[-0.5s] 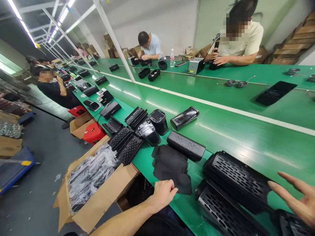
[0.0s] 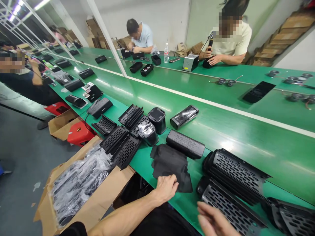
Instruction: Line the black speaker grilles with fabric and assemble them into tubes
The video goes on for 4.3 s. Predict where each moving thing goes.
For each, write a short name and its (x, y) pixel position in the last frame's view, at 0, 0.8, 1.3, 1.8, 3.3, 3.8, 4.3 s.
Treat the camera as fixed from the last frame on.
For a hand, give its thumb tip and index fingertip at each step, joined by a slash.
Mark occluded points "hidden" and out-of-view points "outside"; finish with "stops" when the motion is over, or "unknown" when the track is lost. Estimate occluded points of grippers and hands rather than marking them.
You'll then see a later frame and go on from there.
black fabric sheet: (172, 169) (192, 229) (243, 235) (230, 214) (244, 222) (246, 217) (245, 209)
black perforated speaker grille: (229, 207) (229, 207) (229, 207) (226, 207) (234, 218) (236, 214) (234, 206)
left hand: (177, 184)/(175, 182) (187, 216)/(187, 209) (212, 203)/(220, 199) (207, 191)/(203, 188) (215, 181)/(204, 182) (216, 178)/(202, 178) (216, 172)/(205, 172)

